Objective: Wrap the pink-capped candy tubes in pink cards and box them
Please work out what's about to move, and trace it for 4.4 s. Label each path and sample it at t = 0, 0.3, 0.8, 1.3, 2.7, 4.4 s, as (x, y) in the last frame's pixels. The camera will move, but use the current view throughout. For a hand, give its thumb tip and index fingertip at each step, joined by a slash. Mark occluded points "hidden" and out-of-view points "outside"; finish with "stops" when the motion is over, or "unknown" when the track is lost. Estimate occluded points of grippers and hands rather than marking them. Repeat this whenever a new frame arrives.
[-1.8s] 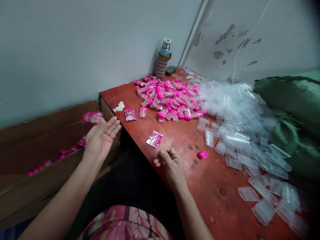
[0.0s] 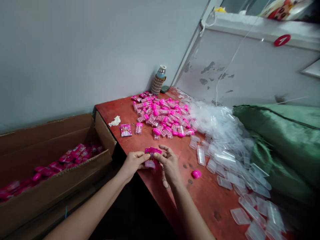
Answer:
pink printed card sleeve: (150, 156) (141, 155) (137, 152) (132, 154) (157, 155) hidden
left hand: (150, 154)/(153, 157) (143, 154)/(144, 158) (139, 152)/(139, 158) (136, 153)/(132, 158) (159, 161)/(158, 166) unknown
right hand: (155, 153)/(160, 146) (152, 155)/(155, 152) (152, 153)/(155, 150) (160, 129)/(154, 126) unknown

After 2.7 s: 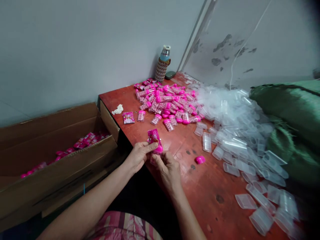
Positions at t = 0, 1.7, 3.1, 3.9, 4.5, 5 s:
pink printed card sleeve: (154, 143) (154, 143) (155, 140) (147, 142) (149, 138) (153, 137)
pink-capped candy tube: (169, 125) (169, 125) (169, 125) (167, 123) (156, 150) (157, 151)

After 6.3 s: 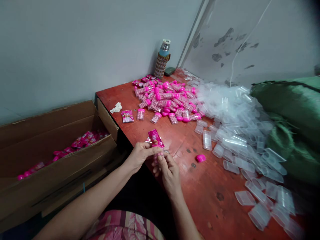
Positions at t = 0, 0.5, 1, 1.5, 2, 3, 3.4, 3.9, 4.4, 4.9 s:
pink printed card sleeve: (155, 138) (153, 137) (154, 142) (155, 147) (83, 134) hidden hidden hidden hidden hidden
pink-capped candy tube: (158, 153) (157, 151) (156, 154) (156, 157) (86, 140) hidden hidden hidden hidden hidden
pink printed card sleeve: hidden hidden hidden hidden (152, 141) (156, 143) (147, 139) (144, 135) (152, 138) (155, 134)
pink-capped candy tube: (173, 118) (173, 118) (173, 118) (173, 118) (173, 118) (173, 118) (172, 116) (159, 149) stops
left hand: (161, 149)/(161, 154) (158, 148)/(156, 154) (157, 152)/(157, 160) (158, 157)/(155, 167) (126, 133)/(127, 127) (157, 144)/(159, 147) (149, 138)/(147, 141) (143, 134)/(144, 135) (150, 136)/(152, 139) (159, 140)/(158, 139)
right hand: (160, 156)/(156, 158) (159, 156)/(154, 160) (159, 158)/(155, 163) (160, 156)/(162, 154) (165, 152)/(162, 156) (162, 139)/(162, 135) (170, 119)/(175, 118) (160, 152)/(158, 159) (160, 155)/(156, 160) (159, 154)/(156, 158)

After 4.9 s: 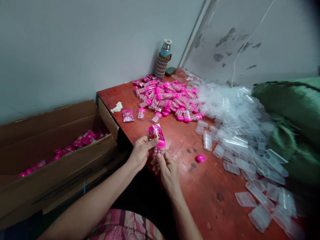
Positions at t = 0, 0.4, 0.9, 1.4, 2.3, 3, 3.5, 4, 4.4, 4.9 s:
pink printed card sleeve: (155, 133) (160, 134) (158, 139) (88, 131) hidden hidden hidden hidden hidden hidden
pink-capped candy tube: (159, 149) (160, 151) (159, 151) (89, 123) hidden hidden hidden hidden hidden hidden
pink printed card sleeve: hidden hidden hidden (152, 141) (154, 140) (133, 133) (141, 133) (147, 133) (151, 132) (155, 133)
pink-capped candy tube: (157, 117) (157, 117) (157, 117) (157, 117) (157, 117) (152, 118) (149, 146) (153, 147) (154, 146) (157, 148)
left hand: (159, 139)/(158, 139) (163, 144)/(163, 151) (161, 147)/(162, 150) (118, 128)/(127, 124) (152, 141)/(153, 137) (133, 132)/(133, 133) (140, 131)/(141, 133) (148, 135)/(149, 140) (154, 137)/(154, 139) (157, 141)/(157, 145)
right hand: (159, 153)/(155, 157) (160, 155)/(156, 158) (163, 155)/(164, 152) (167, 150)/(165, 154) (157, 139)/(160, 133) (152, 119)/(155, 123) (150, 151)/(153, 154) (154, 150)/(156, 153) (155, 150)/(157, 153) (157, 151)/(160, 153)

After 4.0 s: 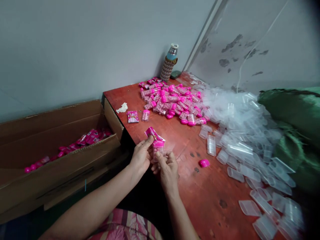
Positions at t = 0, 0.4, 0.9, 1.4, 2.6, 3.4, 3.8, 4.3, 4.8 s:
pink printed card sleeve: (152, 135) (156, 134) (160, 135) (161, 139) (93, 123) hidden hidden hidden hidden
pink-capped candy tube: (158, 149) (159, 148) (162, 150) (162, 151) (91, 134) hidden hidden hidden hidden
pink printed card sleeve: hidden hidden hidden hidden (156, 143) (160, 140) (140, 144) (119, 136) (126, 131)
pink-capped candy tube: (146, 115) (146, 115) (146, 115) (146, 115) (146, 115) (146, 115) (146, 115) (144, 114) (144, 140)
left hand: (154, 137)/(154, 142) (160, 140)/(159, 142) (162, 144)/(162, 147) (164, 148)/(164, 154) (108, 125)/(116, 121) (157, 146)/(160, 139) (139, 142)/(142, 147) (118, 134)/(118, 137) (125, 129)/(126, 129)
right hand: (159, 152)/(160, 155) (160, 152)/(161, 155) (162, 154)/(164, 156) (163, 154)/(165, 157) (165, 152)/(162, 156) (163, 142)/(167, 137) (143, 133)/(144, 130) (141, 116)/(147, 120) (143, 144)/(146, 146)

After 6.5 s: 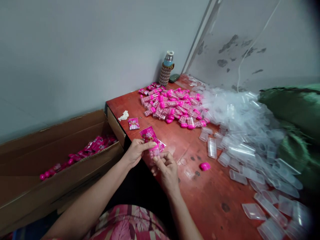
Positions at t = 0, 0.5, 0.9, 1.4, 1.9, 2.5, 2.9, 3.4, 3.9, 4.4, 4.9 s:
pink printed card sleeve: (149, 135) (153, 136) (155, 138) (157, 139) (158, 141) (157, 145) (128, 136) hidden hidden hidden hidden
pink-capped candy tube: (154, 150) (157, 150) (158, 153) (160, 154) (160, 158) (159, 159) (133, 144) hidden hidden hidden hidden
pink printed card sleeve: hidden hidden hidden hidden hidden hidden (160, 148) (160, 148) (165, 148) (161, 150) (152, 145)
pink-capped candy tube: hidden hidden hidden (185, 123) (185, 123) (185, 123) (185, 123) (185, 123) (185, 123) (185, 123) (185, 131)
left hand: (156, 144)/(155, 150) (159, 146)/(159, 151) (160, 149)/(160, 154) (159, 147)/(161, 155) (162, 152)/(163, 157) (161, 155)/(161, 160) (130, 146)/(136, 146) (158, 150)/(161, 144) (163, 152)/(164, 143) (162, 151)/(162, 153) (152, 145)/(150, 147)
right hand: (155, 157)/(158, 159) (158, 157)/(160, 159) (158, 158)/(161, 160) (161, 159)/(162, 161) (161, 162)/(162, 163) (163, 163)/(162, 158) (158, 158)/(159, 159) (168, 158)/(167, 161) (170, 147)/(173, 143) (183, 135)/(179, 134) (188, 131)/(185, 128)

